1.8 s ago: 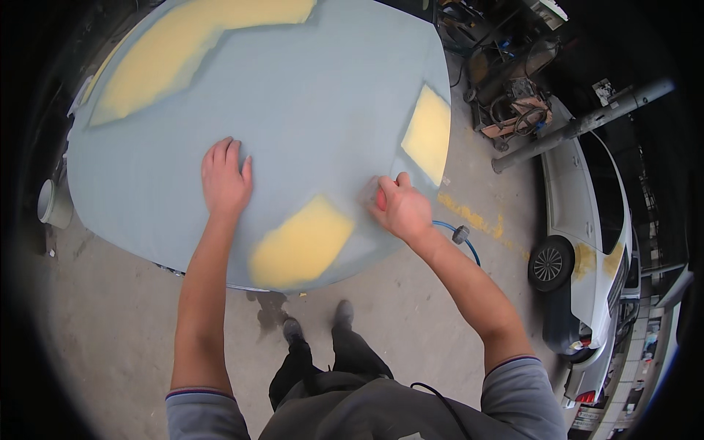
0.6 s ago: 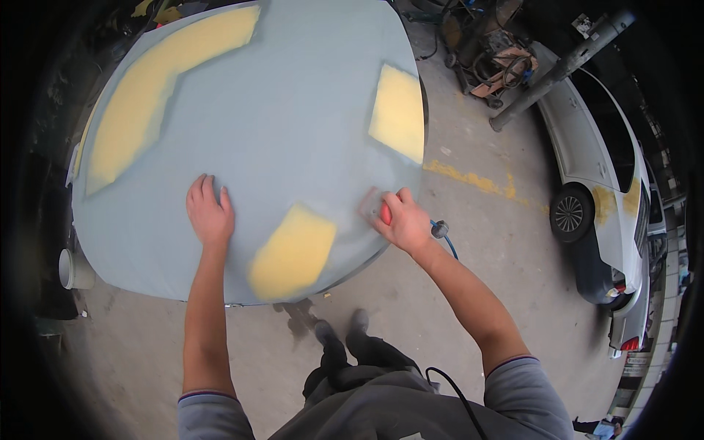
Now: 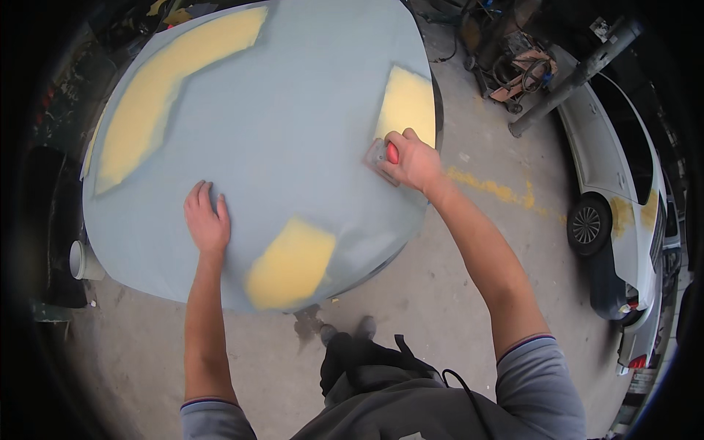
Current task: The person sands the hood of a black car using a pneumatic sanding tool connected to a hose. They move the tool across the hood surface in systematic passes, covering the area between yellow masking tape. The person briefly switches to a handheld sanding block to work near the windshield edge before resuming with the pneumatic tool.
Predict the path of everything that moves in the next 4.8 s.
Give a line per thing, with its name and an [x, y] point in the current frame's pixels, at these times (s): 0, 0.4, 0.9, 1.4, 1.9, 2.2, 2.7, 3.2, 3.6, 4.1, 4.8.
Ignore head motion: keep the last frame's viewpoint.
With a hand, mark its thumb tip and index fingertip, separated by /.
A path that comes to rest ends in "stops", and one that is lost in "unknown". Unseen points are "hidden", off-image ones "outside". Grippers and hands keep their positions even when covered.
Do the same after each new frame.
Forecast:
pneumatic sander with red grip and blue hose: [386, 157] [424, 207] [392, 168] [420, 189] [414, 201] [390, 167] [392, 233] [430, 202] [431, 192] [428, 190] [438, 193]
right hand: [384, 168]/[392, 149] [416, 214]/[426, 197] [389, 179]/[394, 161] [414, 198]/[421, 181] [407, 210]/[419, 198] [387, 177]/[395, 160] [392, 244]/[396, 227] [422, 208]/[435, 194] [424, 196]/[438, 187] [423, 190]/[438, 183] [433, 193]/[446, 183]

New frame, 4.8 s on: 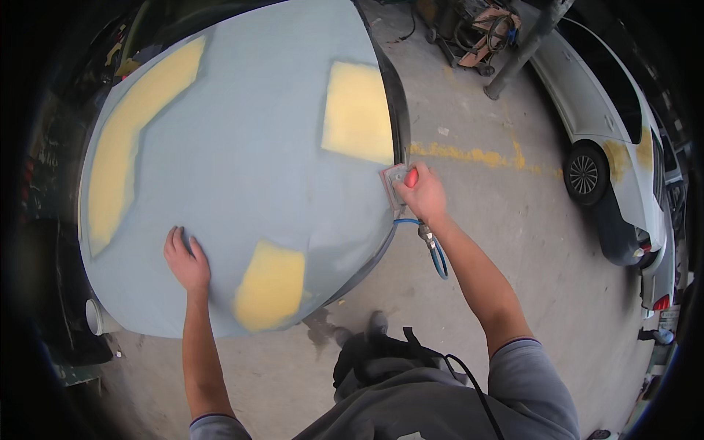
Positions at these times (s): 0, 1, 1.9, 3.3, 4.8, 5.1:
pneumatic sander with red grip and blue hose: [403, 184] [389, 187] [396, 210] [402, 223] [396, 192] [346, 191]
right hand: [396, 185]/[410, 171] [384, 192]/[399, 176] [387, 214]/[402, 199] [393, 228]/[407, 212] [387, 192]/[406, 179] [337, 199]/[354, 187]

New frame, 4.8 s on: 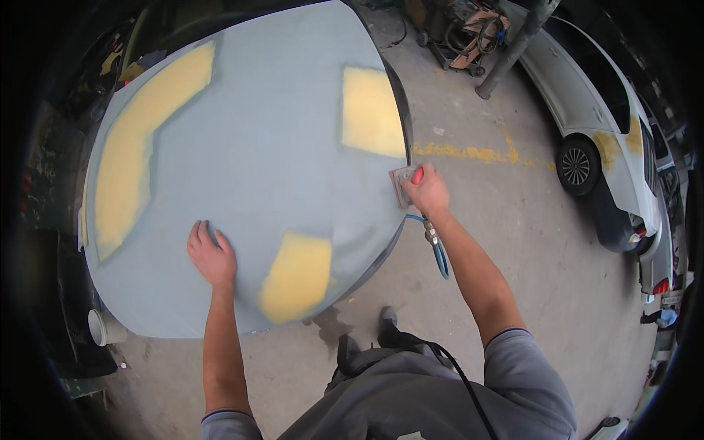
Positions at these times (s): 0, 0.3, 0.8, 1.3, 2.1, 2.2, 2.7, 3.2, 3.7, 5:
pneumatic sander with red grip and blue hose: [409, 183] [368, 182] [403, 177] [370, 196] [351, 222] [348, 221] [380, 177] [366, 168] [410, 179] [385, 208]
right hand: [402, 183]/[417, 171] [359, 189]/[374, 178] [393, 174]/[410, 168] [364, 199]/[383, 188] [345, 229]/[361, 213] [346, 229]/[358, 213] [373, 173]/[390, 169] [359, 165]/[376, 159] [404, 174]/[420, 170] [377, 207]/[397, 198]

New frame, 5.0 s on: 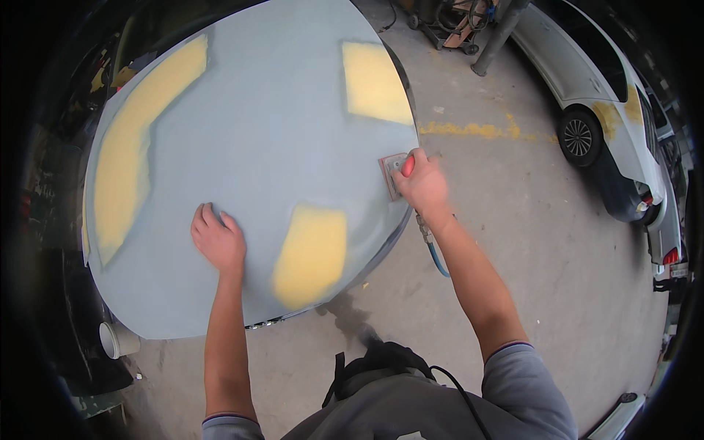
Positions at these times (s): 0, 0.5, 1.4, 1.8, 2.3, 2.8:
pneumatic sander with red grip and blue hose: [400, 172] [383, 190] [407, 185] [415, 198] [384, 234] [422, 188]
right hand: [392, 171]/[412, 161] [375, 194]/[391, 179] [398, 192]/[412, 177] [407, 201]/[423, 185] [378, 241]/[391, 221] [416, 195]/[431, 179]

